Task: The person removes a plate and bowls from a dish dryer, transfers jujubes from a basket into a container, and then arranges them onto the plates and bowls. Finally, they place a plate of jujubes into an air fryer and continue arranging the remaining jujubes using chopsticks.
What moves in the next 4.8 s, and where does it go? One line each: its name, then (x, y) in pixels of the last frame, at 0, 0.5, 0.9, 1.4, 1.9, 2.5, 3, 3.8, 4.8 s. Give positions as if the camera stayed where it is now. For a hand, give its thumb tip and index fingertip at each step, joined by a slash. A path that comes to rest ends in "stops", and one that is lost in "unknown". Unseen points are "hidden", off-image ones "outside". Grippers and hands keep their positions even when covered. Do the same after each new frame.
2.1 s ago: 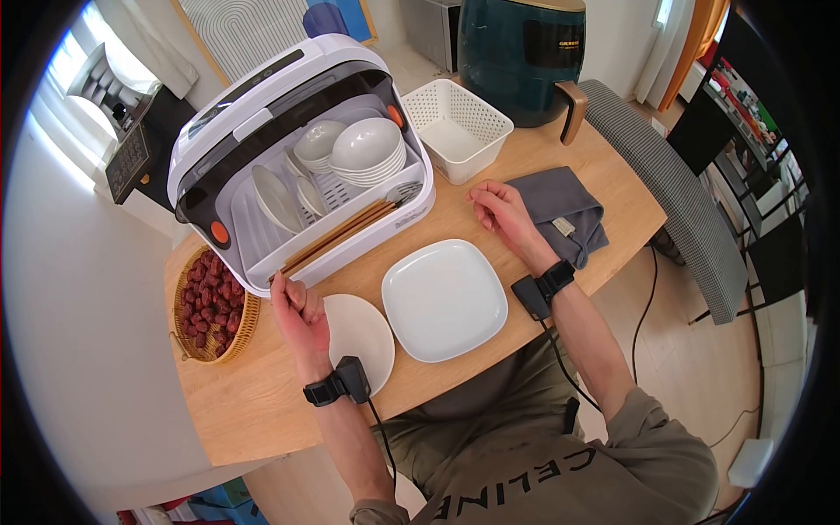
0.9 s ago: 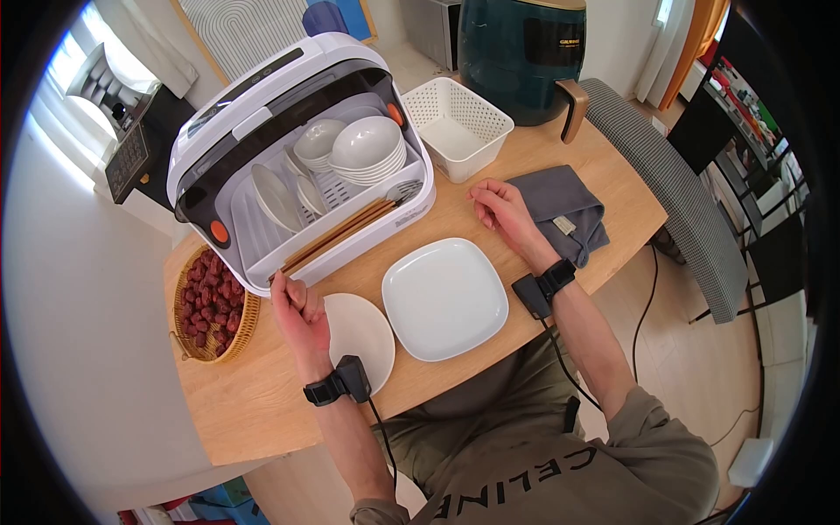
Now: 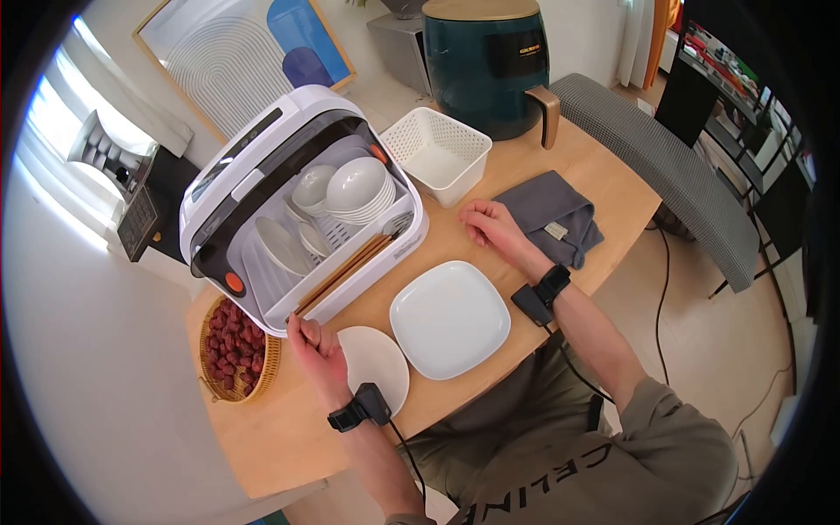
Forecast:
round white plate: (367, 371) (367, 371) (367, 371) (367, 371) (362, 376) (358, 380) (345, 390) stops
left hand: (290, 317)/(304, 337) (291, 318)/(305, 336) (293, 315)/(310, 338) (365, 315)/(357, 317) (404, 377)/(376, 329) (407, 386)/(371, 330) (392, 398)/(355, 346) (401, 391)/(363, 340) (404, 393)/(372, 343)

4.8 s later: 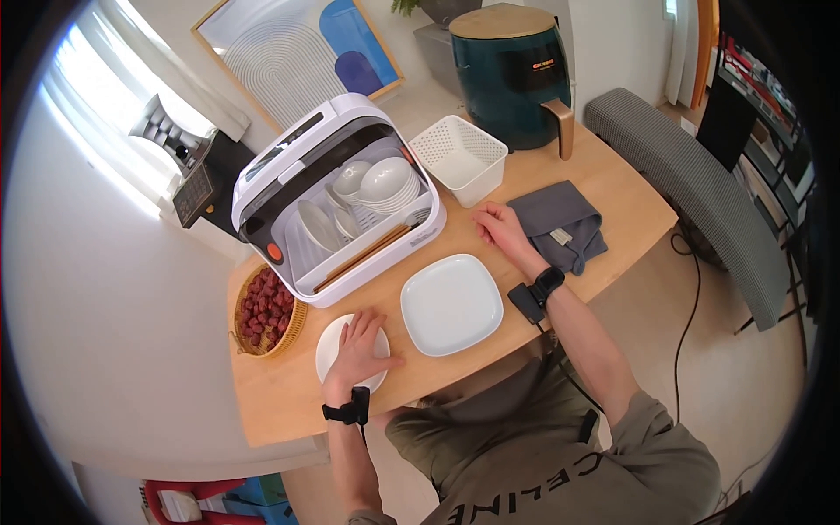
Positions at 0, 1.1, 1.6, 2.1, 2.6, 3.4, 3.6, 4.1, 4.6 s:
left hand: (401, 365)/(382, 317) (400, 351)/(383, 316) (406, 346)/(389, 317) (418, 336)/(401, 316) (438, 350)/(400, 317) (436, 354)/(400, 320) (421, 357)/(395, 321) (364, 390)/(340, 361) (336, 379)/(307, 361)
right hand: (476, 213)/(475, 221) (474, 213)/(472, 220) (474, 215)/(473, 222) (475, 206)/(472, 212) (536, 200)/(528, 181) (513, 212)/(509, 197) (513, 204)/(508, 189) (483, 145)/(498, 157) (517, 145)/(523, 154)

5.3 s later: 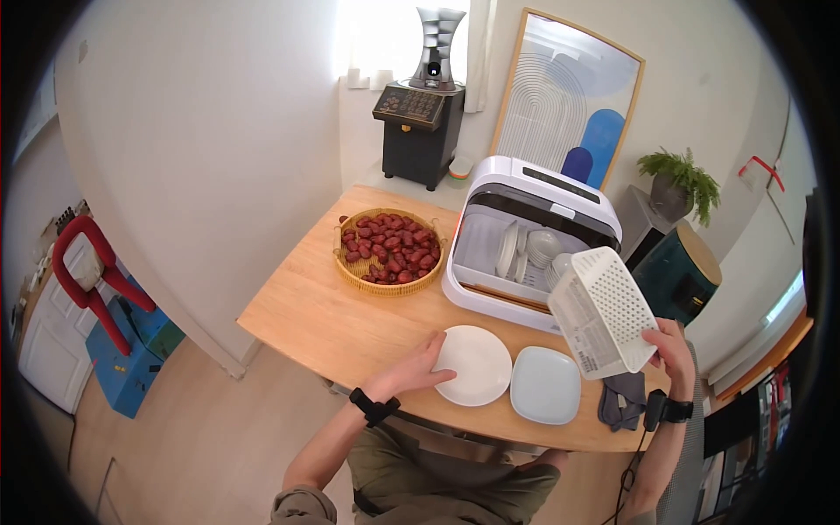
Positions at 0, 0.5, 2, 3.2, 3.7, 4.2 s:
white perforated plastic basket: (604, 314) (428, 311) (378, 332) (369, 339) (370, 331) (369, 326)
handful of red jujubes: hidden hidden hidden (415, 240) (416, 222) (407, 251)
left hand: (455, 375)/(440, 332) (432, 404)/(436, 360) (435, 257)/(420, 221) (406, 251)/(410, 236) (410, 234)/(412, 221) (394, 257)/(397, 243)
right hand: (645, 332)/(635, 334) (484, 318)/(477, 324) (420, 338)/(418, 342) (409, 330)/(410, 335) stops

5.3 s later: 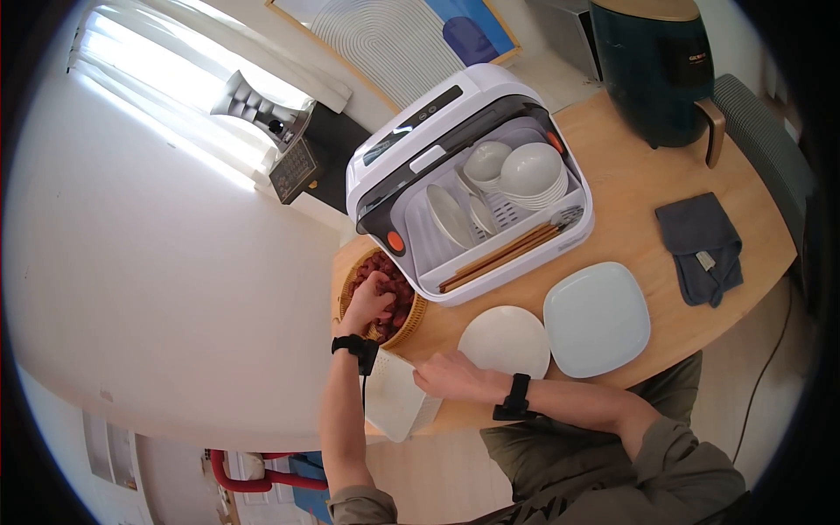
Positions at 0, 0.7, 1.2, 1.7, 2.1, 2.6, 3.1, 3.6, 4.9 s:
handful of red jujubes: (383, 289) (364, 316) (366, 373) (415, 380) (415, 380) (415, 380) (415, 380) hidden hidden
handful of red jujubes: hidden hidden hidden hidden hidden (391, 308) (354, 346) (411, 376) (411, 376)
left hand: (392, 297)/(387, 283) (374, 318)/(372, 311) (378, 381)/(375, 370) (401, 316)/(383, 297) (408, 325)/(397, 306) (401, 314)/(396, 308) (362, 354)/(362, 341) (387, 327)/(377, 294) (404, 291)/(407, 273)

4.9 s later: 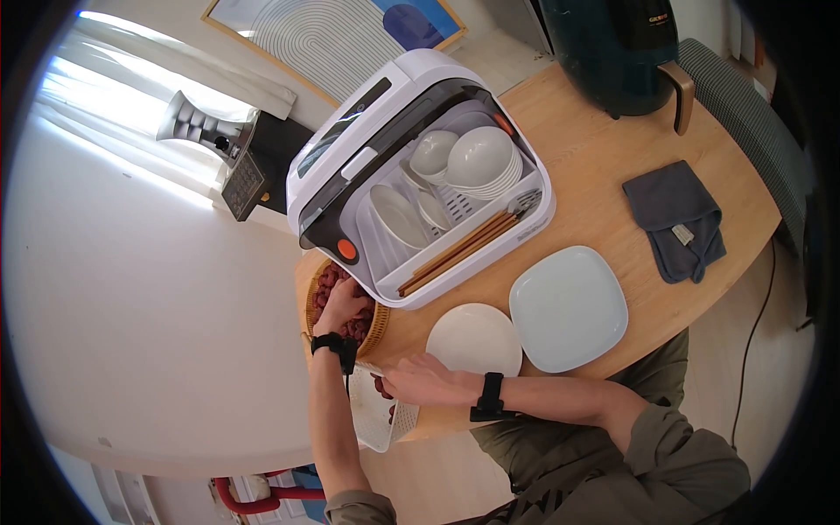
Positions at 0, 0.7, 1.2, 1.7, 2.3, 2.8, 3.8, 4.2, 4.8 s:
handful of red jujubes: (358, 291) (323, 376) (365, 403) (365, 403) (365, 403) (365, 403) hidden hidden hidden
handful of red jujubes: hidden hidden hidden hidden (354, 316) (361, 311) (363, 398) stops
left hand: (365, 298)/(367, 279) (332, 378)/(332, 368) (349, 333)/(341, 315) (362, 327)/(361, 301) (358, 327)/(358, 310) (367, 318)/(364, 304) (350, 397)/(346, 384) (346, 340)/(340, 323) (362, 339)/(364, 327)

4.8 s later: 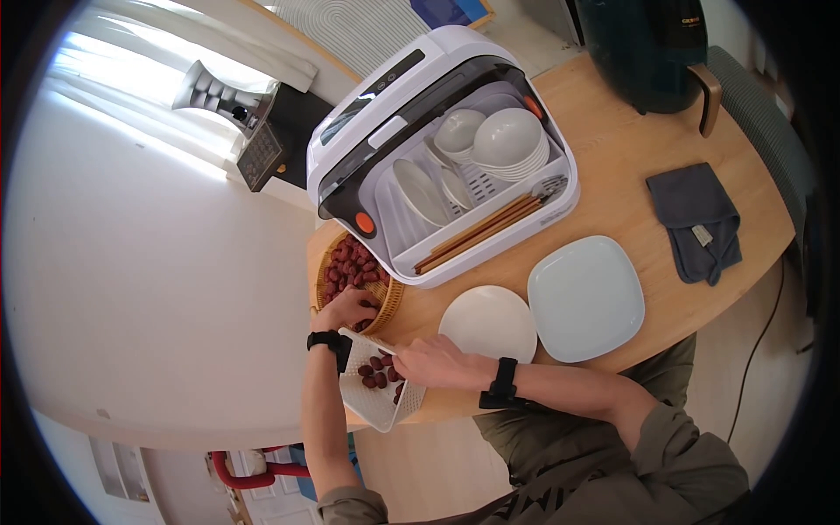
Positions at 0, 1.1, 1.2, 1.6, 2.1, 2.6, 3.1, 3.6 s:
handful of red jujubes: hidden (368, 298) (369, 297) (334, 308) (355, 380) (382, 378) stops
left hand: (373, 316)/(376, 303) (375, 310)/(375, 304) (375, 308)/(375, 303) (346, 313)/(343, 309) (360, 391)/(361, 381) (369, 294)/(360, 272) (388, 281)/(386, 259) (390, 279)/(391, 262)

